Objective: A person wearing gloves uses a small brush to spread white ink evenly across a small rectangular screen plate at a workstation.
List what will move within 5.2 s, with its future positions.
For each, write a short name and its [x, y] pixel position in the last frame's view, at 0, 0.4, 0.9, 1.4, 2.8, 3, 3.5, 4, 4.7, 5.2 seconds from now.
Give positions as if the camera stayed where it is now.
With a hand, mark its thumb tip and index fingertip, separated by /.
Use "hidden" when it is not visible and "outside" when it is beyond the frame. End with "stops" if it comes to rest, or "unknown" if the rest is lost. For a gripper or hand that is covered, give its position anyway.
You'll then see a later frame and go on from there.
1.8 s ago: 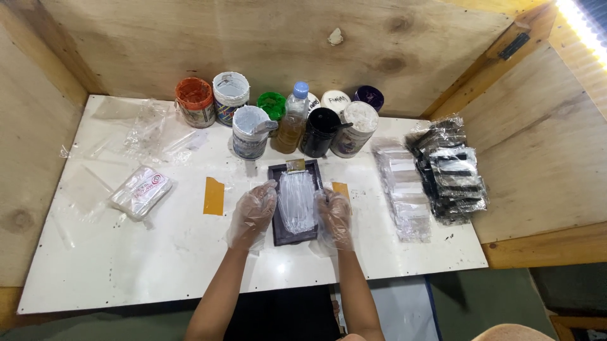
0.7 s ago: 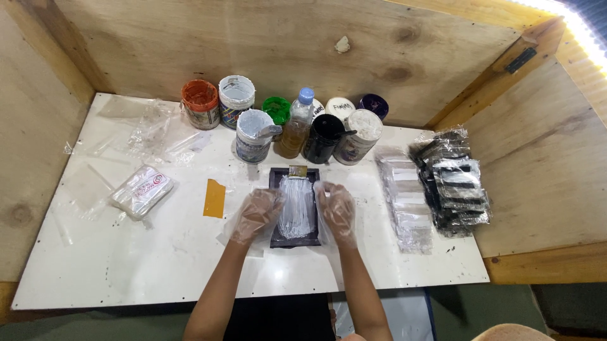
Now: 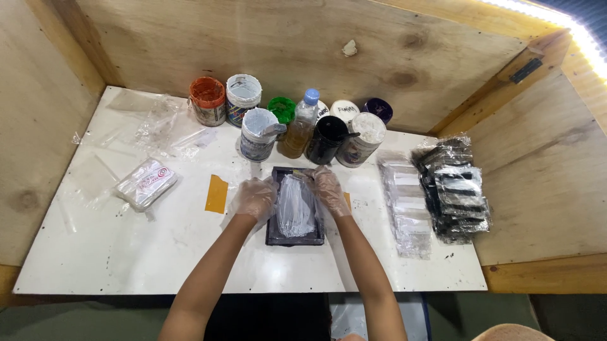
small yellow squeegee brush: [303, 175] [300, 190] [297, 212] [298, 198] [302, 191] [302, 205] [300, 228] [303, 190] [302, 224] [305, 215]
left hand: [266, 197]/[268, 196] [268, 190]/[268, 192] [256, 182]/[261, 180] [252, 176]/[258, 180] [256, 175]/[260, 186] [255, 176]/[261, 183] [259, 176]/[262, 186] [262, 177]/[265, 189] stops
right hand: [306, 178]/[304, 171] [306, 196]/[310, 192] [304, 214]/[310, 213] [304, 202]/[309, 203] [310, 198]/[310, 194] [306, 213]/[309, 213] [310, 229]/[311, 228] [309, 196]/[308, 190] [312, 228]/[313, 225] [315, 221]/[313, 218]

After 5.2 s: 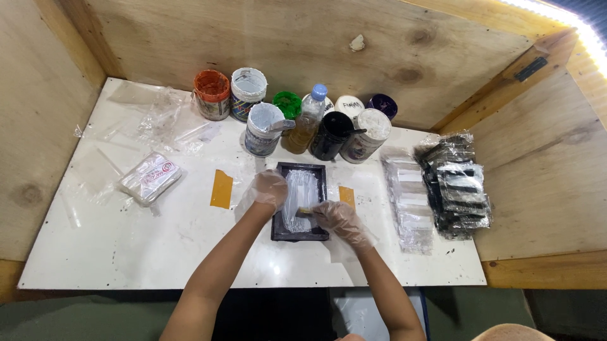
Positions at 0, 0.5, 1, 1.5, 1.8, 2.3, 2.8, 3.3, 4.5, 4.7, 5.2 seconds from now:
small yellow squeegee brush: [305, 210] [304, 223] [306, 214] [306, 226] [304, 191] [301, 162] [313, 166] stops
left hand: [265, 172]/[265, 183] [265, 174]/[265, 185] [266, 174]/[264, 185] [266, 174]/[264, 186] [262, 172]/[261, 182] [258, 170]/[261, 179] [260, 167]/[260, 179] [261, 163]/[256, 178] [283, 195]/[272, 193] [282, 194]/[273, 195] [281, 191]/[272, 187]
right hand: [315, 217]/[313, 214] [315, 228]/[316, 224] [316, 222]/[316, 217] [318, 228]/[319, 223] [307, 192]/[313, 192] [309, 166]/[308, 158] [327, 167]/[326, 164] [367, 177]/[346, 183] [336, 188]/[339, 192] [333, 189]/[338, 193] [331, 192]/[344, 180]

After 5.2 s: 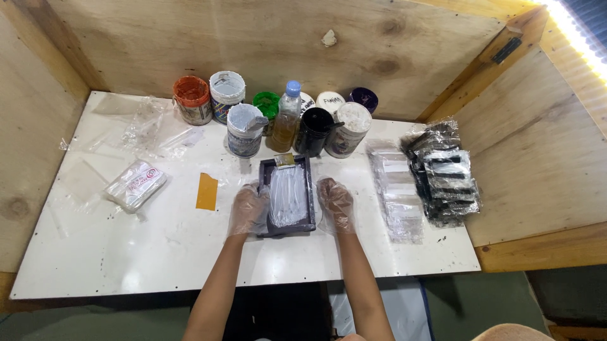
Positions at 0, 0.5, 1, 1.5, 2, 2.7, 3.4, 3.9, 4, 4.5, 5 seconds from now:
small dark-framed printing screen with white ink: [286, 195] [255, 200] [232, 199] [253, 199] [257, 197] stops
small yellow squeegee brush: [285, 160] [285, 160] [285, 160] [285, 160] [285, 160] [285, 160] [285, 160] [248, 170] [245, 172] [233, 194] [219, 221]
left hand: [269, 192]/[261, 189] [236, 198]/[229, 188] [209, 201]/[207, 194] [224, 196]/[224, 184] [238, 193]/[231, 186] [236, 202]/[230, 187] [238, 204]/[237, 185] [236, 186]/[229, 195] [228, 189]/[225, 194] [233, 177]/[220, 185] [234, 180]/[222, 188]
right hand: [323, 190]/[336, 178] [316, 188]/[320, 183] [319, 188]/[319, 178] [325, 190]/[324, 179] [320, 190]/[329, 178] [341, 177]/[337, 171] [275, 165]/[276, 162] [267, 165]/[271, 160] [264, 169]/[270, 165] [275, 188]/[278, 182] [254, 209]/[261, 211]

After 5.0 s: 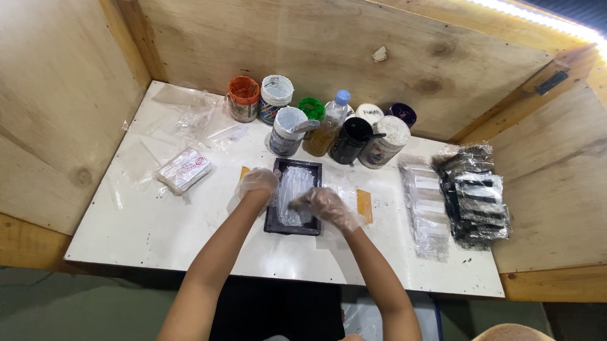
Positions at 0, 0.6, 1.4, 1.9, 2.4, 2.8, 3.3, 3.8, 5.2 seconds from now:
small yellow squeegee brush: [296, 206] [296, 195] [300, 173] [292, 201] [297, 170] [297, 188] [298, 208] [300, 204] [299, 194]
left hand: [277, 177]/[262, 183] [277, 177]/[263, 185] [278, 174]/[264, 180] [274, 174]/[260, 185] [282, 172]/[266, 180] [286, 169]/[269, 179] [279, 173]/[264, 180] [279, 180]/[269, 179] [278, 184]/[266, 184]
right hand: [291, 206]/[296, 209] [303, 205]/[311, 204] [306, 180]/[312, 181] [299, 213]/[304, 209] [300, 182]/[308, 184] [305, 200]/[313, 198] [305, 210]/[304, 206] [308, 211]/[312, 206] [326, 196]/[320, 196]

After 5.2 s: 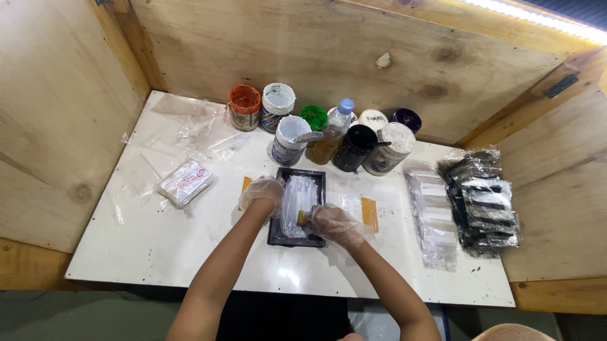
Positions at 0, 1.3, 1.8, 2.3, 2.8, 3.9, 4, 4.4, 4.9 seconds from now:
small yellow squeegee brush: [303, 218] [293, 207] [298, 233] [299, 184] [288, 218] [293, 216] [293, 222] [297, 203] [301, 171]
left hand: [280, 195]/[268, 195] [279, 196]/[269, 196] [276, 193]/[263, 199] [284, 183]/[269, 191] [276, 189]/[261, 198] [280, 179]/[268, 190] [275, 185]/[262, 195] stops
right hand: [330, 208]/[324, 208] [302, 214]/[308, 212] [303, 238]/[306, 235] [306, 188]/[307, 185] [298, 220]/[295, 209] [297, 223]/[295, 219] [298, 228]/[296, 223] [295, 209]/[295, 212] [303, 167]/[303, 164]

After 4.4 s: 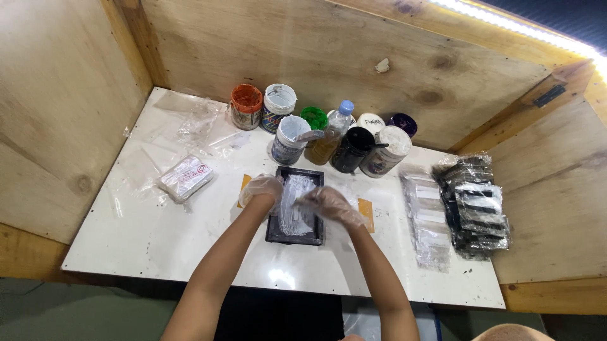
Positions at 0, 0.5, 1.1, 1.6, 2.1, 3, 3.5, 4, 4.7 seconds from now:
small dark-framed printing screen with white ink: [297, 206] [297, 206] [297, 206] [297, 206] [297, 206] [296, 204] [297, 203] [295, 200] [249, 195]
small yellow squeegee brush: [300, 202] [302, 172] stops
left hand: [280, 186]/[268, 194] [280, 184]/[266, 191] [285, 175]/[270, 185] [282, 183]/[269, 190] [281, 187]/[277, 189] [282, 200]/[274, 188] [282, 200]/[276, 195] [279, 197]/[275, 189] [228, 197]/[221, 193]
right hand: [298, 208]/[297, 211] [304, 168]/[304, 166] [309, 167]/[309, 165] [375, 186]/[378, 169] [370, 203]/[380, 190] [366, 201]/[365, 190] [356, 199]/[363, 195] [352, 200]/[361, 195] [358, 202]/[363, 191]

